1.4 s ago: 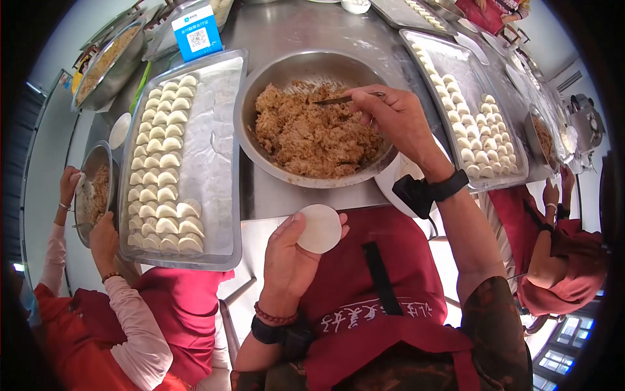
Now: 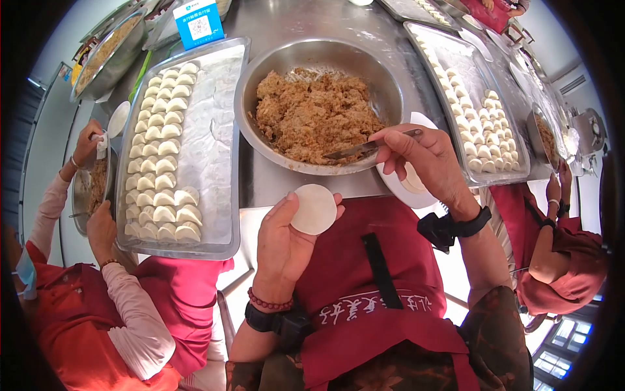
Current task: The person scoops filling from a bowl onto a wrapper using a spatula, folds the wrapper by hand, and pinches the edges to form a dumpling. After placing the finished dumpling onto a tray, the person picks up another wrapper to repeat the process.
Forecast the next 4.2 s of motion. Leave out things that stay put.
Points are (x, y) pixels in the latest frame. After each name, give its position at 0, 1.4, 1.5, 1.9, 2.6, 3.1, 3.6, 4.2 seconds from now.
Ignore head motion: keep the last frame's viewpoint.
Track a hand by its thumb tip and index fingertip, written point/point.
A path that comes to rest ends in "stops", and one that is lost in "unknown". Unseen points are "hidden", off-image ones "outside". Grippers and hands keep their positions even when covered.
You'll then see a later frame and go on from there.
metal filling spatula: (373, 146) (371, 143) (374, 145) (350, 197) (373, 219) (338, 241) (355, 185) (343, 213)
round dumpling wrapper: (312, 209) (307, 198) (308, 198) (306, 202) (306, 210) (302, 227) stops
left hand: (289, 193)/(315, 190) (273, 178)/(310, 170) (272, 178)/(311, 169) (265, 183)/(306, 168) (263, 195)/(305, 187) (265, 212)/(304, 206) (275, 215)/(303, 208) (277, 210)/(305, 204)
right hand: (392, 134)/(374, 140) (396, 129)/(372, 136) (402, 131)/(376, 139) (383, 207)/(368, 192) (392, 239)/(381, 222) (366, 269)/(360, 250) (382, 190)/(364, 182) (369, 215)/(354, 209)

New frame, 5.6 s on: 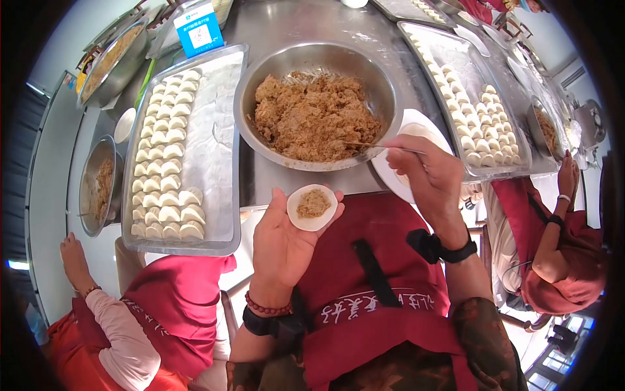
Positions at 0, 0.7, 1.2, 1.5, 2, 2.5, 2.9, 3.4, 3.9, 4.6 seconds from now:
metal filling spatula: (383, 148) (368, 162) stops
round dumpling wrapper: (312, 207) (334, 210) (338, 216) (342, 215) (335, 208) (333, 206) (335, 208) (333, 207) (342, 213) (368, 224)
left hand: (272, 191)/(313, 185) (291, 188)/(341, 188) (294, 192)/(334, 189) (308, 195)/(343, 189) (354, 212)/(352, 186) (329, 209)/(336, 183) (338, 215)/(339, 186) (339, 210)/(338, 183) (355, 216)/(340, 181) (368, 231)/(368, 204)
right hand: (394, 153)/(390, 143) (377, 207)/(386, 174) (365, 234)/(366, 216) (361, 227)/(363, 217) (352, 203)/(350, 197) (355, 208)/(348, 181) (355, 204)/(343, 193) (355, 203)/(348, 198) (362, 209)/(350, 195) (382, 224)/(378, 214)

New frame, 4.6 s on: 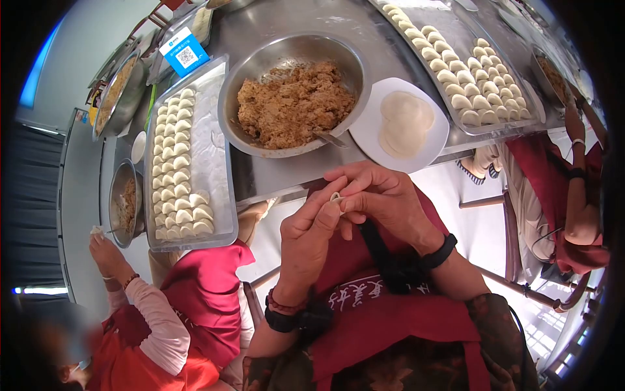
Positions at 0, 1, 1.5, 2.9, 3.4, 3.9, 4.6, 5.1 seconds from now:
round dumpling wrapper: (336, 199) (323, 211) (314, 209) (320, 214) (320, 210) (326, 208) (323, 209) (321, 206)
left hand: (333, 206)/(339, 180) (292, 188)/(333, 186) (285, 186)/(334, 184) (301, 190)/(330, 185) (304, 194)/(331, 186) (306, 191)/(334, 183) (302, 193)/(331, 188) (301, 194)/(331, 188)
right hand: (348, 198)/(344, 189) (332, 208)/(326, 201) (323, 205)/(320, 199) (333, 205)/(328, 201) (331, 209)/(328, 203) (329, 206)/(324, 196) (328, 205)/(324, 199) (331, 207)/(327, 203)

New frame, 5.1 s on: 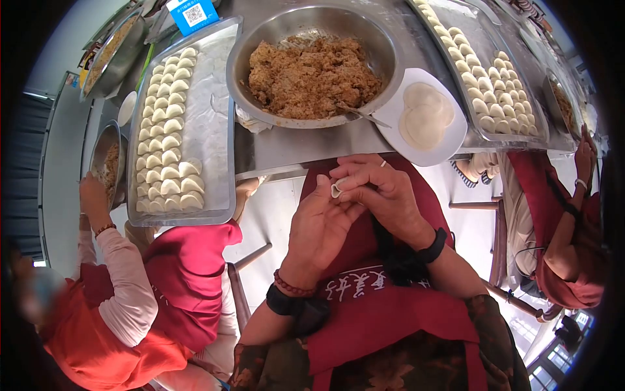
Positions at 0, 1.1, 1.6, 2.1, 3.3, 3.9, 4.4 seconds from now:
round dumpling wrapper: (338, 189) hidden hidden hidden (353, 197) (347, 195) (348, 188)
left hand: (318, 173)/(350, 171) (310, 170)/(355, 168) (304, 171)/(351, 169) (319, 175)/(349, 172) (307, 171)/(358, 174) (303, 169)/(350, 172) (297, 160)/(354, 162)
right hand: (349, 191)/(346, 187) (343, 204)/(339, 194) (343, 207)/(335, 195) (357, 242)/(342, 208) unknown

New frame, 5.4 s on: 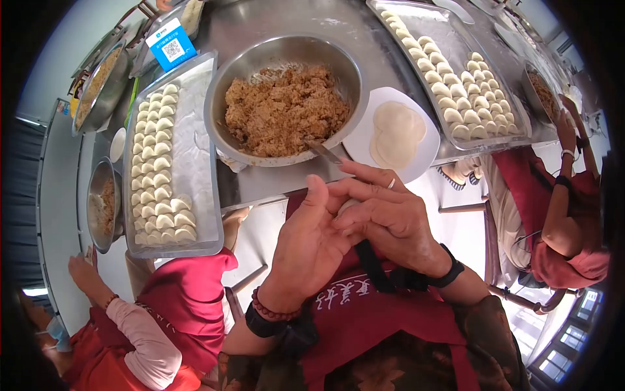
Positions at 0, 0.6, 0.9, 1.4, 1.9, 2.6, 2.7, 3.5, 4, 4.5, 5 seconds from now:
round dumpling wrapper: (349, 208) (349, 213) (353, 215) (352, 217) (356, 218) (352, 214) (352, 215) (350, 206) (454, 101) (444, 41) (420, 35)
left hand: (304, 177)/(365, 180) (303, 184)/(363, 182) (302, 188)/(357, 188) (304, 195)/(360, 190) (312, 196)/(363, 187) (309, 191)/(357, 186) (308, 190)/(357, 187) (307, 182)/(356, 184) (308, 183)/(333, 188) (305, 189)/(320, 191) (303, 194)/(322, 199)
right hand: (352, 226)/(339, 217) (355, 222)/(352, 214) (353, 221)/(347, 202) (356, 228)/(352, 206) (362, 227)/(362, 206) (358, 222)/(356, 218) (358, 222)/(353, 218) (362, 207)/(355, 204) (453, 88)/(444, 83) (441, 31)/(438, 30) (418, 30)/(415, 28)

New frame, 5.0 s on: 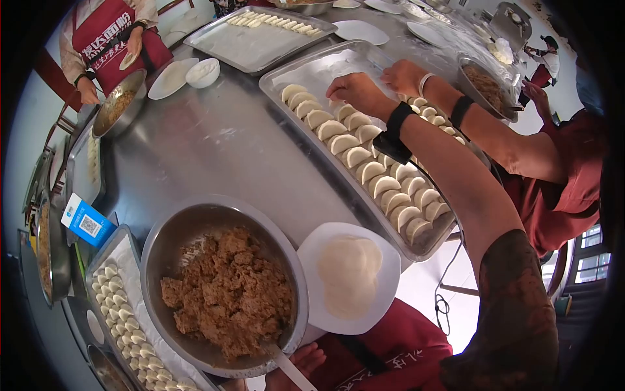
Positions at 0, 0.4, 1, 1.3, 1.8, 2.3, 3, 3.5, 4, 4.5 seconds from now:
metal filling spatula: (290, 369) (290, 369) (290, 369) (290, 369) (290, 369) (290, 369) (290, 369) (290, 369) (290, 369) (233, 310)
round dumpling wrapper: hidden hidden hidden hidden (341, 272) (344, 293) (326, 376) (300, 388) outside (274, 389)
left hand: (283, 358)/(301, 352) (285, 359)/(302, 352) (288, 355)/(305, 344) (288, 352)/(305, 345) (298, 362)/(316, 355) (316, 362)/(338, 353) (319, 383)/(327, 361) outside/(297, 376) outside/(268, 378) outside/(267, 375)
right hand: (333, 98)/(328, 95) (330, 103)/(324, 101) (340, 123)/(331, 112) (360, 268)/(348, 253) (357, 280)/(356, 273) (363, 300)/(364, 293) (353, 366)/(349, 353) (329, 370)/(331, 357) (289, 375)/(278, 369) (241, 320)/(241, 303)

